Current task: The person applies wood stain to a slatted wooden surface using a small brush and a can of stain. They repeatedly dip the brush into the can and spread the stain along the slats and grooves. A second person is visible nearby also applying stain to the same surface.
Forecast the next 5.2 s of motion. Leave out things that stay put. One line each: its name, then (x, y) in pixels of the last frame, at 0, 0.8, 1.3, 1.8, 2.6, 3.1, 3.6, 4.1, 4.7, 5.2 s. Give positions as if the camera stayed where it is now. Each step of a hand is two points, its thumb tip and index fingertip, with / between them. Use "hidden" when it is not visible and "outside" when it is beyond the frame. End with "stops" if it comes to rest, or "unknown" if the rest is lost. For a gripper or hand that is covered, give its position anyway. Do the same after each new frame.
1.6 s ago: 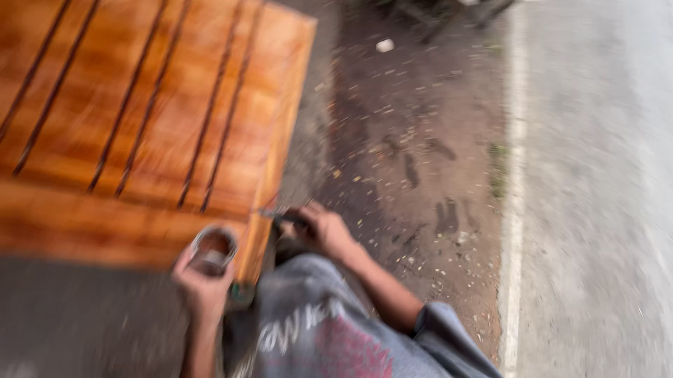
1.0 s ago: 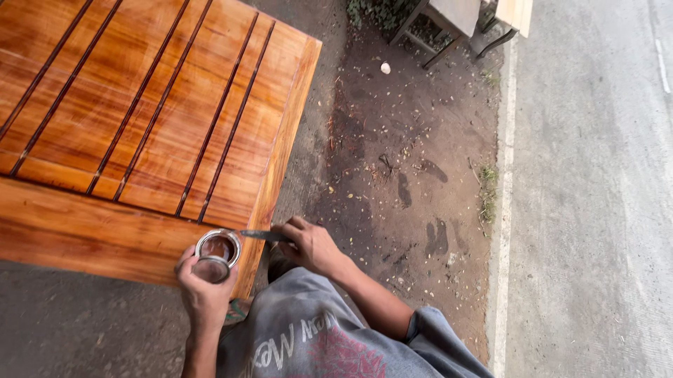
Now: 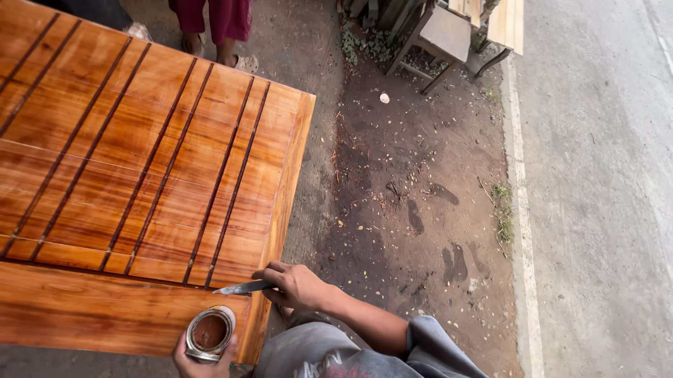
small yellow stain can with lid: (209, 333) (212, 366) (204, 342) (200, 331) (205, 320) stops
small knife-like metal applicator: (244, 287) (231, 359) (259, 308) (239, 227) (235, 222) (234, 219) (235, 220) (232, 222) (229, 219) (244, 224)
left hand: (233, 338)/(186, 333) outside/(184, 358) (227, 355)/(177, 339) (236, 345)/(183, 332) (234, 320)/(198, 314) stops
right hand: (267, 295)/(255, 278) (252, 363)/(244, 352) (270, 314)/(260, 302) (255, 217)/(241, 221) (248, 212)/(235, 218) (247, 211)/(233, 218) (245, 210)/(233, 217) (243, 208)/(237, 217) (241, 206)/(231, 220) (254, 211)/(245, 217)

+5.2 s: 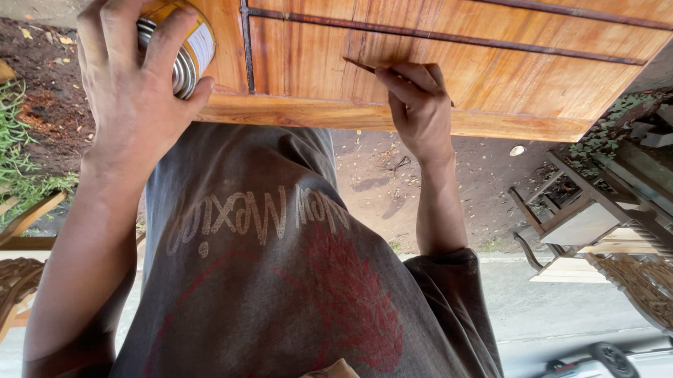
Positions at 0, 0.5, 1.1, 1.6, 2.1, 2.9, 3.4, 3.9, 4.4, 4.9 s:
small yellow stain can with lid: (179, 46) (179, 47) (181, 46) (178, 48) (168, 47) (122, 40) stops
small knife-like metal applicator: (368, 68) (363, 103) (369, 52) (359, 85) (332, 137) (270, 108) (264, 109) (292, 109) (277, 118) (245, 115)
left hand: (191, 94)/(184, 38) (192, 94)/(182, 37) (191, 95)/(183, 36) (197, 87)/(183, 32) (193, 92)/(190, 36) (141, 62)/(139, 11) (140, 58)/(135, 7) (137, 56)/(137, 8) (145, 56)/(145, 2) (146, 59)/(146, 2)
right hand: (391, 86)/(380, 71) (377, 111)/(367, 102) (395, 75)/(375, 62) (386, 100)/(373, 85) (345, 148)/(342, 132) (275, 137)/(274, 117) (276, 135)/(272, 117) (292, 134)/(289, 117) (288, 136)/(280, 120) (248, 137)/(247, 122)

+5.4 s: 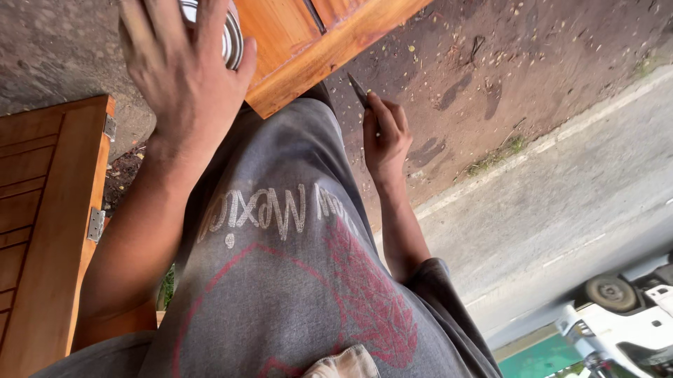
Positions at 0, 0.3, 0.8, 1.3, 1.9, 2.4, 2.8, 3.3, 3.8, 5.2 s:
small yellow stain can with lid: (213, 29) (211, 30) (212, 31) (211, 29) (212, 29) (211, 29) (210, 28) (214, 27) (211, 26) outside
small knife-like metal applicator: (360, 92) (354, 81) (381, 51) (386, 51) (381, 48) (389, 50) (354, 72) (392, 50) (365, 72) outside
left hand: (234, 53)/outside (232, 56)/outside (234, 56)/outside (230, 58)/outside (230, 55)/outside (232, 54)/outside (230, 55)/outside (231, 56)/outside (234, 53)/outside outside
right hand: (371, 112)/(372, 97) (366, 98)/(367, 82) (393, 77)/(391, 58) (397, 71)/(391, 58) (399, 74)/(390, 58) (400, 68)/(393, 54) (381, 78)/(368, 62) (387, 69)/(388, 61) (386, 81)/(381, 74) outside

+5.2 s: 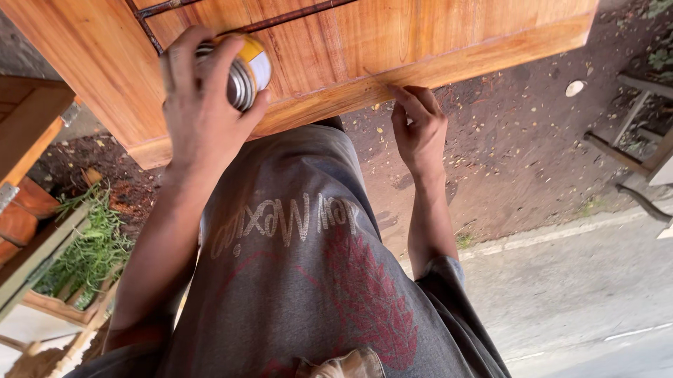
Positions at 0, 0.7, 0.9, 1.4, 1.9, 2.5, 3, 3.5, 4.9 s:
small knife-like metal applicator: (386, 86) (341, 63) (344, 38) outside outside outside outside outside outside
left hand: (260, 99)/(237, 53) (268, 82)/(257, 51) (272, 82)/(259, 48) (271, 77)/(254, 39) (276, 76)/(252, 36) (271, 80)/(240, 36) (272, 76)/(241, 34) (273, 76)/(240, 35) (272, 71)/(243, 37)
right hand: (402, 102)/(393, 83) (366, 77)/(360, 59) (365, 50)/(355, 34) outside (371, 2)/outside outside outside outside outside

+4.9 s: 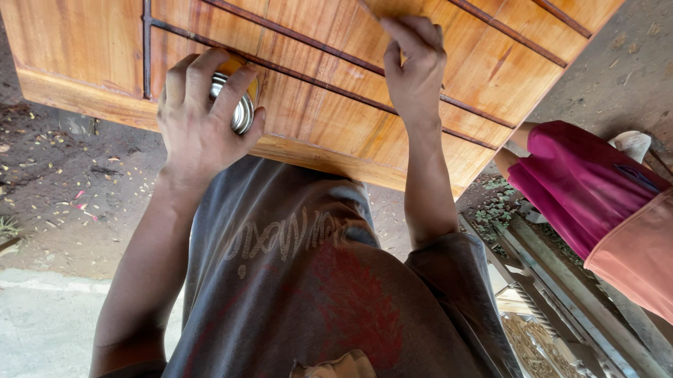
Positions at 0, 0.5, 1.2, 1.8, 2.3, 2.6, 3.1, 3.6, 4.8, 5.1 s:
small yellow stain can with lid: (230, 94) (231, 93) (237, 92) (241, 91) (239, 92) (242, 95) (300, 116) (333, 128) stops
small knife-like metal applicator: (373, 13) (454, 51) (457, 52) (494, 95) (497, 94) (494, 93) (485, 117) (481, 118) (475, 132) (472, 128)
left hand: (252, 109)/(247, 75) (257, 106)/(245, 75) (260, 105)/(249, 75) (245, 110)/(241, 82) (242, 111)/(238, 83) (247, 110)/(242, 85) (304, 129)/(303, 112) (340, 142)/(350, 125) stops
right hand: (394, 43)/(382, 23) outside outside (488, 122)/(495, 106) (485, 126)/(497, 106) (492, 119)/(502, 102) (476, 146)/(487, 129) (475, 145)/(486, 128) (462, 158)/(474, 140) (459, 154)/(471, 136)

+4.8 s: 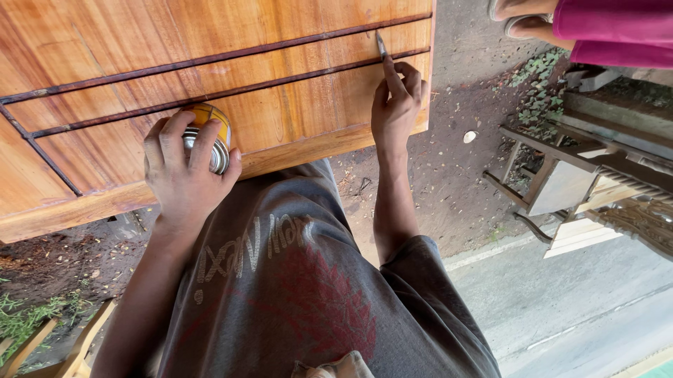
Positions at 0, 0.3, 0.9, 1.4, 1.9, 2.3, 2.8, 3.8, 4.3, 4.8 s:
small yellow stain can with lid: (203, 139) (203, 138) (205, 137) (207, 136) (210, 135) (210, 136) (210, 135) (207, 136) (206, 136) (184, 152)
small knife-like metal applicator: (382, 47) (372, 46) (387, 42) (404, 109) (399, 124) (389, 126) (382, 130) (347, 132) (320, 146) (313, 146)
left hand: (230, 147)/(216, 128) (230, 146)/(214, 126) (231, 146)/(216, 126) (229, 145)/(216, 126) (228, 146)/(214, 124) (225, 147)/(213, 127) (227, 145)/(213, 124) (227, 148)/(212, 127) (229, 147)/(214, 125) (208, 177)/(167, 148)
right hand: (388, 81)/(384, 56) (378, 80)/(374, 55) (393, 77)/(390, 54) (413, 128)/(410, 115) (402, 145)/(403, 131) (398, 148)/(400, 132) (392, 150)/(389, 134) (354, 156)/(348, 136) (339, 160)/(332, 144) (325, 160)/(323, 153)

